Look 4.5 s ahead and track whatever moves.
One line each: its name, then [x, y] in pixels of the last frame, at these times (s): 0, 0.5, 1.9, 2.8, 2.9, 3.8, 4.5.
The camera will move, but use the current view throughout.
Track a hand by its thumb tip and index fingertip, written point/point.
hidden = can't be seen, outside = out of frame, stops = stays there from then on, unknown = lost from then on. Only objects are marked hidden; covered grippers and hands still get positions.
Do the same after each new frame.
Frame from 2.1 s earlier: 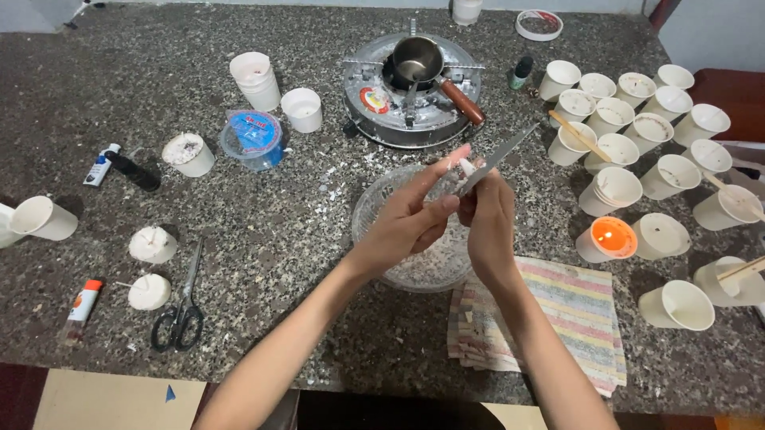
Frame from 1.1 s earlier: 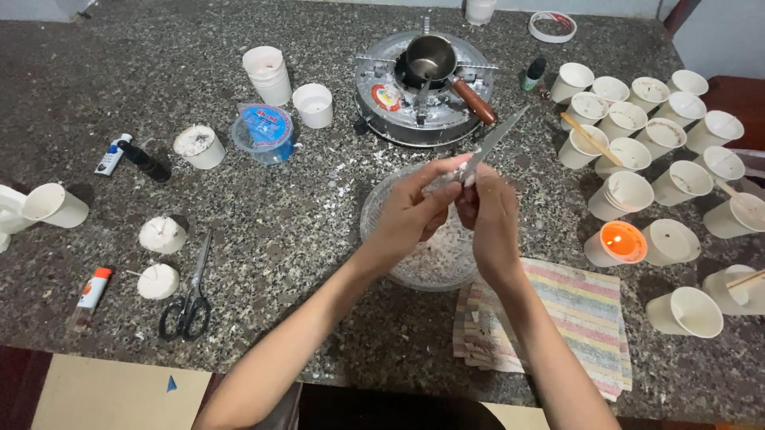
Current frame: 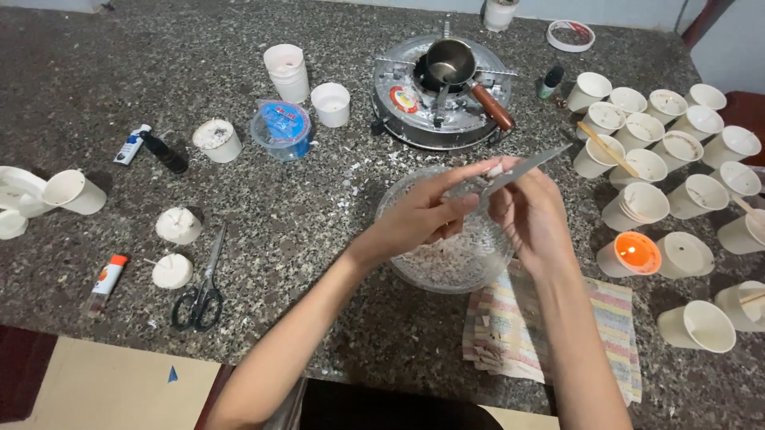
knife with yellow handle: [502, 180] [489, 163] [501, 166] [495, 164] [498, 166] [507, 175] [487, 166]
small white wax remnant: [494, 172] [493, 172] hidden hidden hidden hidden [477, 171]
left hand: [477, 195]/[496, 163] [470, 182]/[484, 150] [477, 190]/[491, 153] [481, 187]/[483, 161] [480, 187]/[483, 154] [483, 197]/[487, 162] [467, 175]/[486, 166]
right hand: [504, 168]/[486, 167] [503, 173]/[491, 181] [503, 173]/[486, 199] [491, 181]/[478, 201] [491, 178]/[478, 199] [490, 173]/[469, 196] [491, 175]/[483, 199]

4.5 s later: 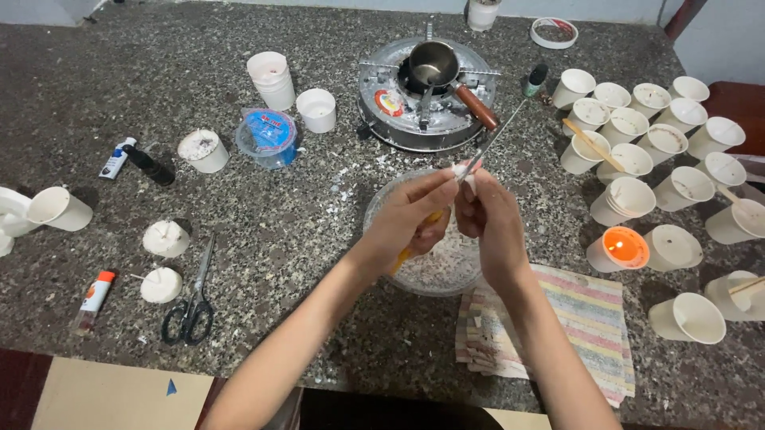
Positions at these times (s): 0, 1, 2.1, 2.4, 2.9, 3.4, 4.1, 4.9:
knife with yellow handle: [470, 168] [489, 180] [456, 184] [460, 190] [480, 192] [453, 156] [465, 189] [460, 182]
small white wax remnant: [461, 173] [478, 178] hidden hidden hidden hidden hidden hidden
left hand: [450, 178]/[470, 168] [468, 198]/[482, 160] [442, 176]/[455, 161] [439, 189]/[444, 164] [490, 231]/[464, 216] [444, 198]/[437, 133] [446, 207]/[456, 185] [428, 193]/[436, 184]
right hand: [475, 177]/[468, 201] [490, 175]/[468, 197] [455, 198]/[463, 208] [494, 168]/[464, 193] [502, 166]/[486, 192] [494, 160]/[478, 170] [464, 177]/[471, 189] [459, 184]/[463, 183]

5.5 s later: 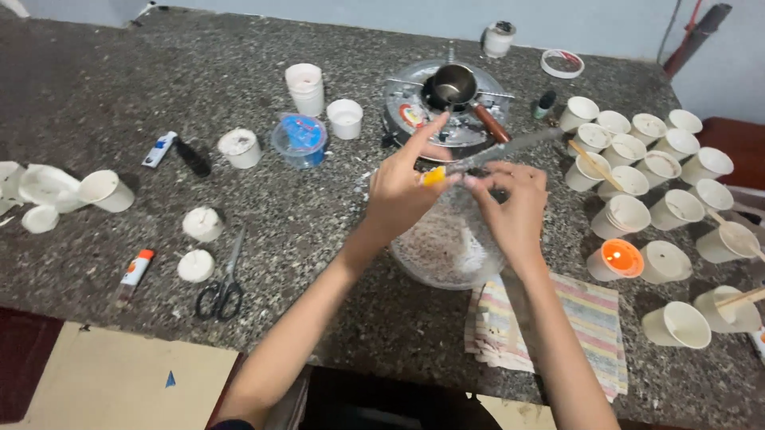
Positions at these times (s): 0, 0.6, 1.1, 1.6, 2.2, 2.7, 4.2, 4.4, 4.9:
knife with yellow handle: [469, 162] [324, 124] [307, 125] [327, 144] [398, 200] [423, 190] [428, 200] [432, 200] [435, 203]
round white candle with wick: [196, 265] [254, 248] [280, 241] [329, 235] [352, 221] [383, 201] [351, 187] [371, 192] [397, 195]
left hand: [459, 175]/[444, 116] [342, 136]/[320, 82] [322, 140]/[325, 109] [349, 156]/[368, 142] [416, 210]/[409, 209] [406, 215]/[415, 187] [411, 216]/[421, 201] [409, 216]/[423, 195] [415, 219]/[425, 205]
right hand: [465, 180]/[475, 189] [302, 247]/[311, 224] [271, 255]/[297, 222] [379, 235]/[399, 192] [422, 209]/[413, 199] [440, 190]/[429, 200] [450, 190]/[431, 173] [460, 190]/[444, 189] [473, 184]/[431, 200]

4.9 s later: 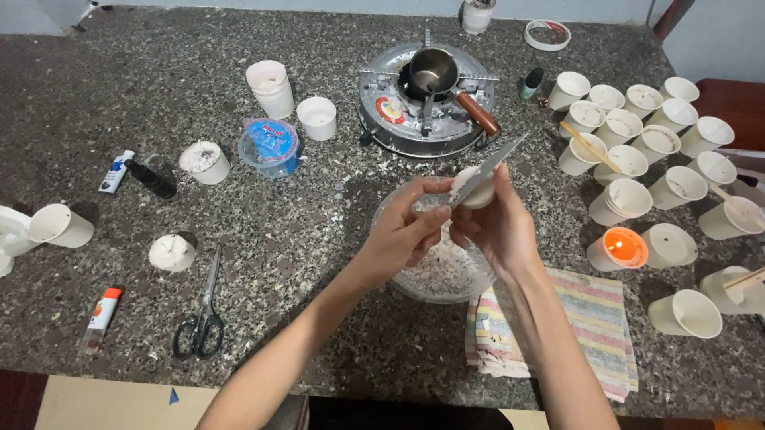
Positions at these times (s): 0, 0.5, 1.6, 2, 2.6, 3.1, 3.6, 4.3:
knife with yellow handle: [469, 188] [474, 191] [478, 190] [469, 189] [481, 195] [470, 183] [476, 199] [485, 204]
round white candle with wick: [473, 188] [483, 182] [483, 190] [478, 186] [483, 198] [476, 211] [476, 190] [483, 201]
left hand: [447, 206]/[456, 189] [450, 212]/[462, 183] [451, 212]/[464, 180] [448, 208]/[460, 174] [453, 217]/[464, 194] [446, 209]/[455, 186] [449, 221]/[474, 194] [460, 227]/[474, 182]
right hand: [508, 167]/[458, 184] [521, 158]/[463, 171] [521, 162]/[456, 187] [519, 169]/[467, 176] [498, 171]/[457, 196] [479, 177]/[460, 226] [508, 160]/[458, 184] [513, 163]/[469, 184]

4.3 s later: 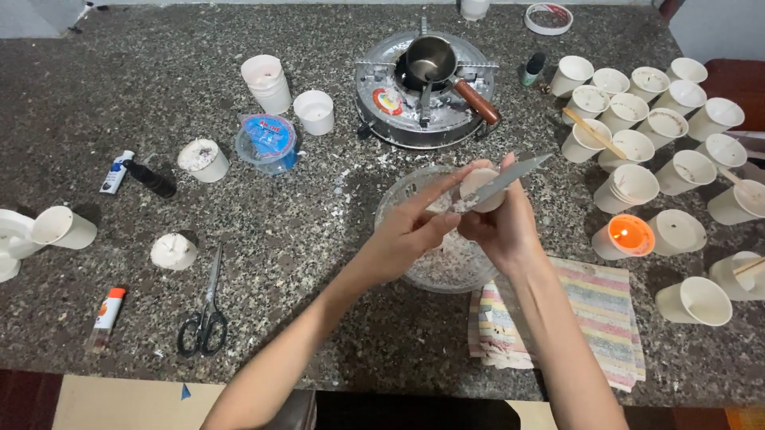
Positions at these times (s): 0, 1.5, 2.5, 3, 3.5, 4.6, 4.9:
knife with yellow handle: [483, 193] [483, 199] [486, 194] [478, 185] [488, 193] [450, 178] [450, 172]
round white candle with wick: [482, 190] [478, 206] [468, 193] [464, 197] [476, 193] [479, 170] [474, 172]
left hand: [457, 217]/[471, 171] [455, 213]/[467, 195] [460, 217]/[467, 173] [455, 206]/[465, 184] [462, 216]/[471, 178] [431, 190]/[451, 179] [433, 188]/[453, 164]
right hand: [511, 150]/[467, 173] [497, 159]/[445, 200] [502, 167]/[462, 185] [493, 187]/[462, 170] [513, 170]/[477, 178] [472, 168]/[474, 145] [501, 165]/[472, 149]

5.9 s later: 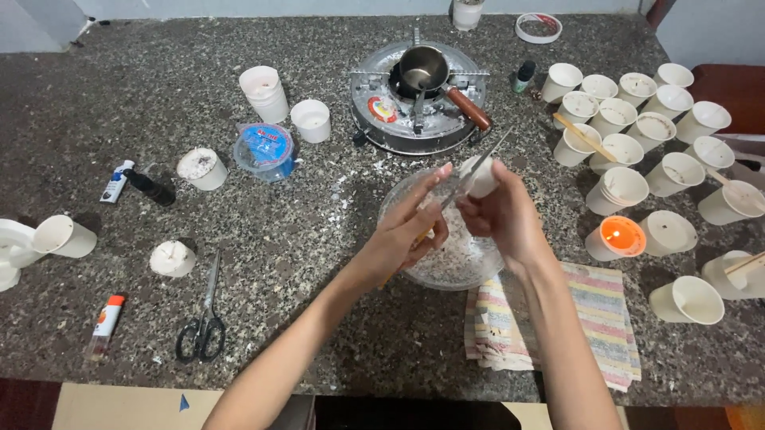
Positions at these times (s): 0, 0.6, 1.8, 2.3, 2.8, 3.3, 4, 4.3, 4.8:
knife with yellow handle: [460, 185] [472, 195] [466, 187] [484, 210] [485, 200] [483, 204] [481, 199] [476, 191] [461, 177]
round white candle with wick: [479, 177] [466, 197] [462, 195] [476, 204] [473, 203] [469, 200] [464, 202] [459, 203] [453, 205]
left hand: [436, 199]/[455, 171] [450, 214]/[460, 179] [442, 206]/[451, 184] [463, 231]/[467, 192] [461, 220]/[468, 185] [459, 223]/[458, 183] [458, 221]/[458, 182] [455, 212]/[463, 180] [439, 202]/[453, 186]
right hand: [504, 158]/[462, 194] [486, 167]/[451, 185] [483, 178]/[461, 173] [511, 167]/[464, 188] [502, 162]/[463, 200] [492, 170]/[458, 187] [486, 178]/[455, 184] [488, 194]/[454, 190] [475, 187]/[447, 197]

